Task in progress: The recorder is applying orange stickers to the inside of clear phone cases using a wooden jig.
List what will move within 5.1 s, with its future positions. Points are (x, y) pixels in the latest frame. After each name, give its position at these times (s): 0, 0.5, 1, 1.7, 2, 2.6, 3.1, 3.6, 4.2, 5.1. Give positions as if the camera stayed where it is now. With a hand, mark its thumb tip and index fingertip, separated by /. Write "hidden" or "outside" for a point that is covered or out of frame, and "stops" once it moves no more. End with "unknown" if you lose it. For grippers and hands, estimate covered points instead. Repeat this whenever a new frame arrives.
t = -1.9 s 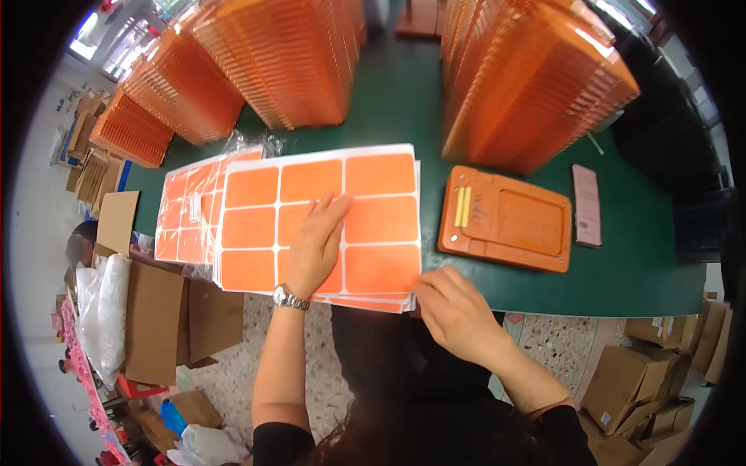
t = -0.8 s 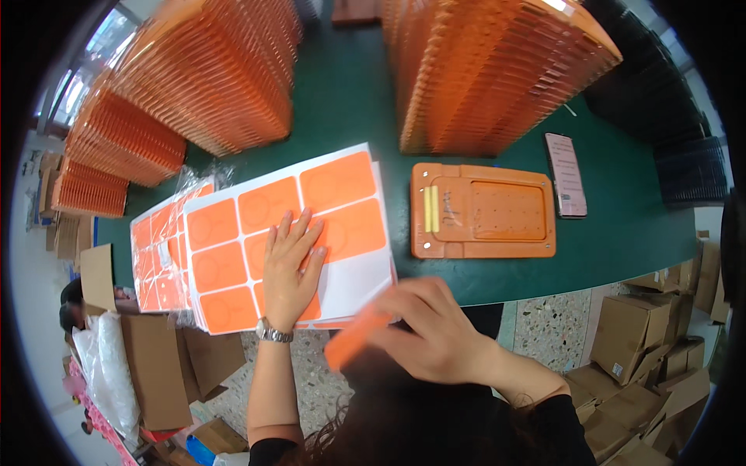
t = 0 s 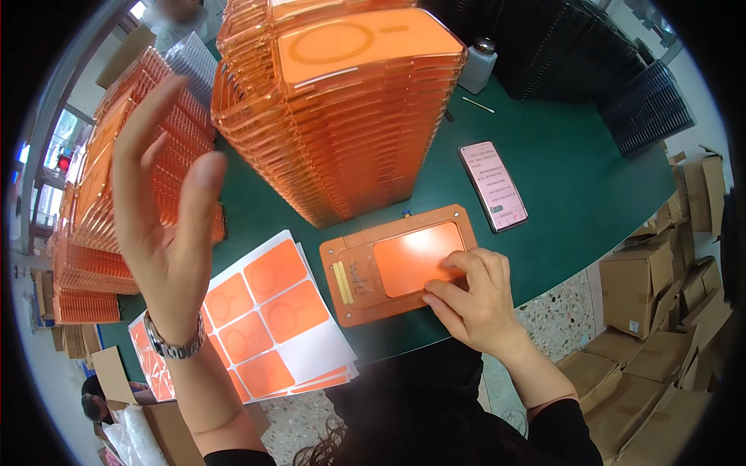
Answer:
clear phone case with orange back: (347, 51) (351, 53) (400, 260) (404, 266) (404, 270) (402, 273) (549, 249) (546, 251) (575, 183) (576, 194)
orange sticker: (418, 259) (418, 266) hidden hidden hidden hidden (549, 272) (546, 276) hidden hidden
left hand: (181, 158)/(166, 100) (238, 143)/(232, 121) (346, 316)/(339, 313) (344, 305)/(308, 258) (350, 314)/(320, 264) (379, 329)/(346, 251) (322, 360)/(269, 320) (316, 351)/(281, 320) (317, 352)/(283, 320) (331, 353)/(292, 322)
right hand: (433, 298)/(434, 288) (426, 279)/(441, 284) (487, 243)/(475, 233) (461, 237)/(458, 242) (458, 293)/(454, 221) (432, 309)/(410, 237) (603, 301)/(499, 250) (600, 303)/(501, 257) (571, 222)/(573, 192) (478, 193)/(517, 170)

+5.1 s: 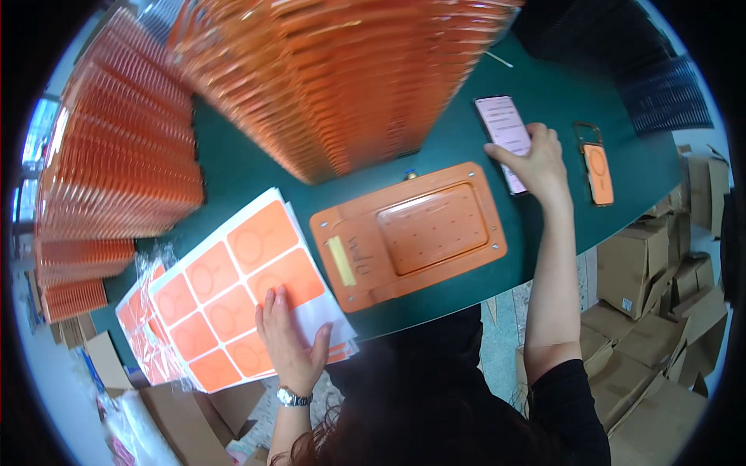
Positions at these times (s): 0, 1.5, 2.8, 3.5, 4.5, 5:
clear phone case with orange back: outside outside outside outside (404, 229) (409, 229)
orange sticker: (291, 277) (291, 277) (395, 276) (419, 224) hidden hidden
left hand: (325, 324)/(280, 293) (248, 307)/(205, 280) (220, 260)/(210, 230) (225, 69)/(227, 15) (355, 286)/(344, 280) (353, 279)/(302, 228)
right hand: (490, 149)/(531, 129) (497, 151)/(544, 130) (424, 339)/(411, 335) (447, 271)/(446, 261) (498, 197)/(485, 185) (475, 189)/(463, 188)

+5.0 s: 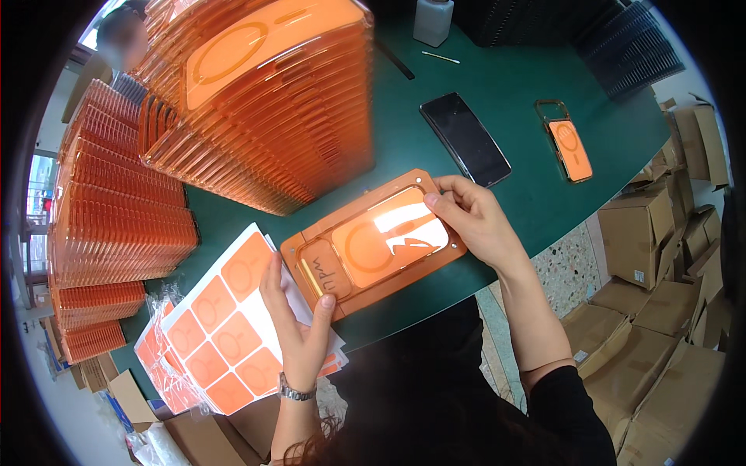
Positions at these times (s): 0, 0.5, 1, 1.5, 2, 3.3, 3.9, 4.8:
clear phone case with orange back: (373, 242) (371, 245) (367, 256) (580, 220) (583, 208) (562, 130) (565, 133) (558, 156)
left hand: (329, 295)/(278, 255) (343, 304)/(294, 250) (346, 342)/(241, 260) (264, 349)/(209, 322) (274, 343)/(237, 321) (279, 348)/(242, 326) (289, 347)/(248, 323) (287, 331)/(271, 304)
right hand: (427, 193)/(422, 194) (432, 261)/(423, 185) (413, 296)/(381, 208) (632, 269)/(529, 202) (634, 252)/(546, 184) (552, 142)/(579, 131) (556, 141)/(582, 137) (287, 290)/(282, 280)

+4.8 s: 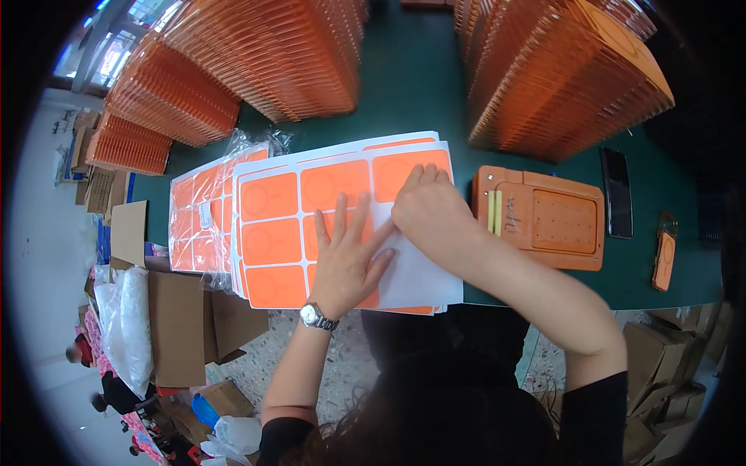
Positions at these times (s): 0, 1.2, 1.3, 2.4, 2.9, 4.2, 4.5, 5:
clear phone case with orange back: (624, 49) (624, 49) (624, 49) (624, 49) (624, 49) (594, 33) (602, 19) (520, 208)
orange sticker: (402, 174) (407, 184) (406, 184) (404, 189) (412, 182) (557, 222) (554, 221) (579, 225)
left hand: (387, 250)/(390, 215) (368, 212)/(362, 175) (368, 213)/(362, 174) unknown
right hand: (427, 211)/(428, 198) (389, 162)/(374, 163) (389, 162)/(374, 162) (398, 163)/(378, 159) (405, 150)/(391, 149) (535, 278)/(549, 250) (537, 266)/(548, 253) (617, 226)/(610, 227)

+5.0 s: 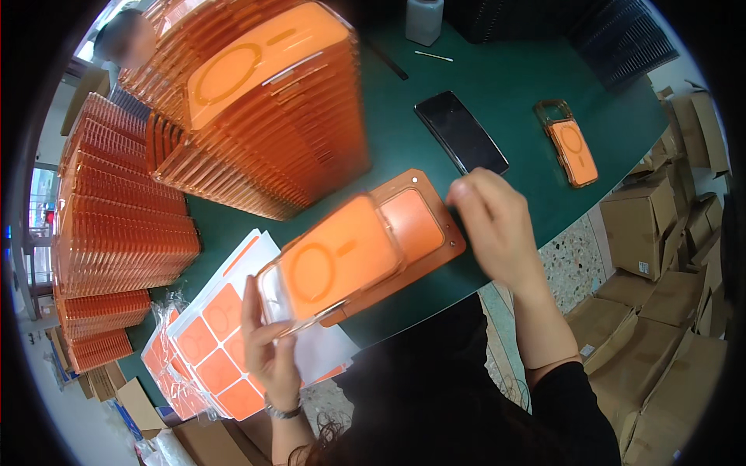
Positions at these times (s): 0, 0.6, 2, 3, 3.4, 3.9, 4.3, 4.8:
clear phone case with orange back: (330, 263) (285, 251) (378, 246) (367, 252) (550, 181) (557, 190) (561, 190) (599, 170)
orange sticker: (408, 227) (389, 238) hidden hidden (548, 205) (559, 213) (563, 215) (598, 192)
left hand: (289, 328)/(287, 325) (268, 323)/(270, 321) (326, 298)/(291, 257) (351, 312)/(282, 243) (268, 345)/(215, 306) (294, 341)/(269, 312) unknown
right hand: (457, 194)/(453, 197) (437, 211)/(419, 196) (429, 197)/(430, 194) (405, 281)/(365, 220) (609, 223)/(498, 167) (619, 231)/(526, 176) (626, 236)/(528, 174) (657, 225)/(566, 135)

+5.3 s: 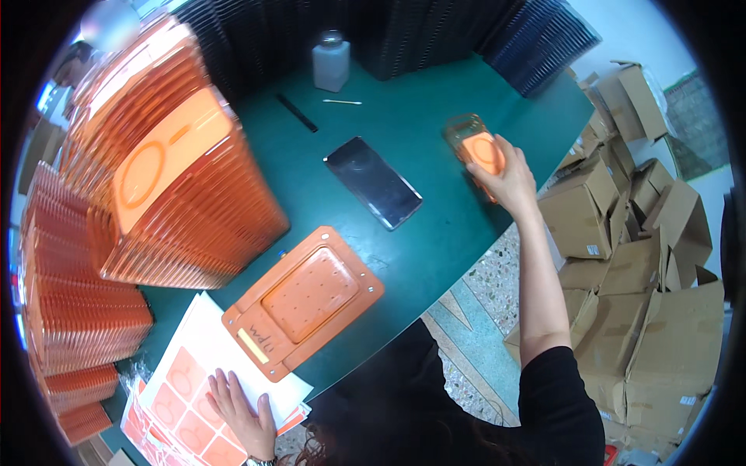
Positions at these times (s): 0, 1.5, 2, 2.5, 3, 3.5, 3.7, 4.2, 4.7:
clear phone case with orange back: (479, 149) (481, 171) stops
clear phone case with orange back: (157, 163) (157, 163) (157, 163) (129, 169) (171, 338) (284, 303) (298, 302) stops
orange sticker: (185, 374) (287, 405) (306, 298) (310, 292) (303, 297) (334, 302) hidden hidden hidden
left hand: (259, 396)/(227, 373) (195, 390)/(181, 372) (136, 275)/(107, 234) (92, 285)/(88, 268) (176, 415)/(181, 406) (275, 363)/(267, 361) (283, 358)/(266, 342) (281, 359)/(227, 326) (289, 363)/(231, 311)
right hand: (473, 164)/(501, 135) (326, 402)/(309, 410) (338, 330)/(330, 322) (330, 322)/(333, 317) (334, 276)/(336, 274) (360, 242)/(348, 231) (348, 246)/(340, 230) (339, 261)/(338, 236) (350, 316)/(307, 251)

